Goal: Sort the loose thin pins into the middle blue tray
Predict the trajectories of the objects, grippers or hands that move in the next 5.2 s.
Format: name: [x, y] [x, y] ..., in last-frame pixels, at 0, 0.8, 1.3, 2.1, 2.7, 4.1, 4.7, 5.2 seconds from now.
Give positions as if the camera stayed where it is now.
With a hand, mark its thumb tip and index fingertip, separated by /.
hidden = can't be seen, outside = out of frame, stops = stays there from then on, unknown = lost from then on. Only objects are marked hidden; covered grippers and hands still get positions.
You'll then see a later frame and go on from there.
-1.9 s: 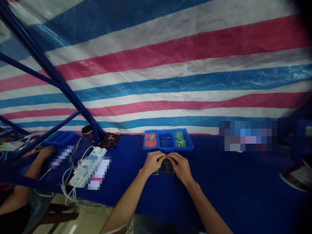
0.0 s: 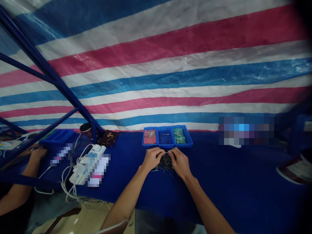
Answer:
thin metal pin: [166, 152] [167, 152] [167, 152] [166, 151] [166, 151] [167, 151] [168, 138] hidden
right hand: [170, 151]/[168, 155] [171, 151]/[168, 153] [171, 151]/[170, 154] [170, 152]/[169, 153] [171, 151]/[170, 154] [171, 151]/[170, 155] [172, 143]/[171, 139] [169, 157]/[168, 156]

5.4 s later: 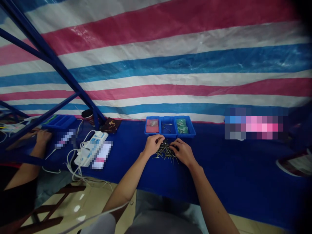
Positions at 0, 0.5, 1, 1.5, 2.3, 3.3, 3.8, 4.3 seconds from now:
left hand: [164, 138]/[165, 140] [166, 140]/[166, 140] [168, 143]/[168, 143] stops

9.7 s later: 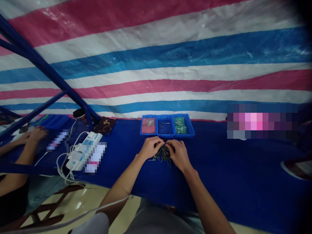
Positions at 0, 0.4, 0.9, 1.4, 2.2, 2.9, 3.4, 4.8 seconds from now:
thin metal pin: [165, 143] [165, 143] [166, 143] [166, 143] [166, 124] hidden hidden hidden
thin metal pin: hidden hidden hidden hidden hidden [172, 146] [166, 140] [166, 144]
right hand: [168, 144]/[166, 145] [168, 144]/[165, 145] [170, 142]/[171, 150] [169, 142]/[169, 148] [172, 128]/[169, 125] [175, 145]/[173, 147] [170, 141]/[168, 142] [168, 146]/[165, 145]

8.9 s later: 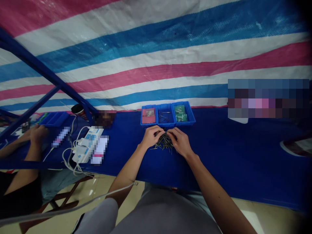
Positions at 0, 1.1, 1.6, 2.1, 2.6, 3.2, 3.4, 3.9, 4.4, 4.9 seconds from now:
right hand: [169, 133]/[166, 133] [169, 133]/[166, 134] [169, 134]/[166, 134] [169, 134]/[167, 134] [170, 134]/[167, 135] [170, 134]/[166, 132] [169, 134]/[166, 135] [170, 133]/[166, 132] [167, 133]/[164, 133] [168, 132]/[169, 139]

